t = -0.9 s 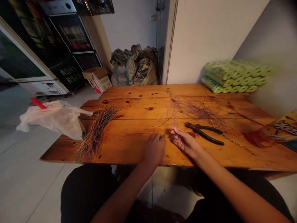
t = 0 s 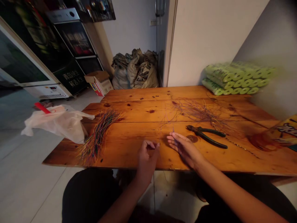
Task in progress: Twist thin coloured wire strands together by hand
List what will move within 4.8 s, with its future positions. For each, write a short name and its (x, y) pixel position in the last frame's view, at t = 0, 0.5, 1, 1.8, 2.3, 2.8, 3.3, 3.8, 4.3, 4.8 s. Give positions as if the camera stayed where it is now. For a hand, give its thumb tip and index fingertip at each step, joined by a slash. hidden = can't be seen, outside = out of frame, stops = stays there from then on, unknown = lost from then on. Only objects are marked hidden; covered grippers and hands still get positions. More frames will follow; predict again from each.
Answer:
small bunch of thin purple wire strands: (174, 132) (163, 139) (161, 142) (161, 145) (161, 143) (166, 141) (167, 136) (163, 143) (160, 142) (169, 141)
left hand: (158, 144)/(154, 148) (162, 146)/(155, 147) (160, 144)/(160, 142) (156, 141)/(154, 141) (140, 133)/(143, 130) (104, 126)/(103, 123) (148, 137)/(148, 137) (149, 136)/(148, 137) (132, 129)/(136, 127) (98, 125)/(98, 125)
right hand: (172, 134)/(170, 134) (165, 144)/(161, 145) (162, 146)/(162, 151) (164, 148)/(161, 153) (165, 148)/(163, 154) (170, 144)/(168, 147) (169, 139)/(165, 141) (163, 146)/(160, 149) (164, 147)/(161, 150) (171, 140)/(169, 142)

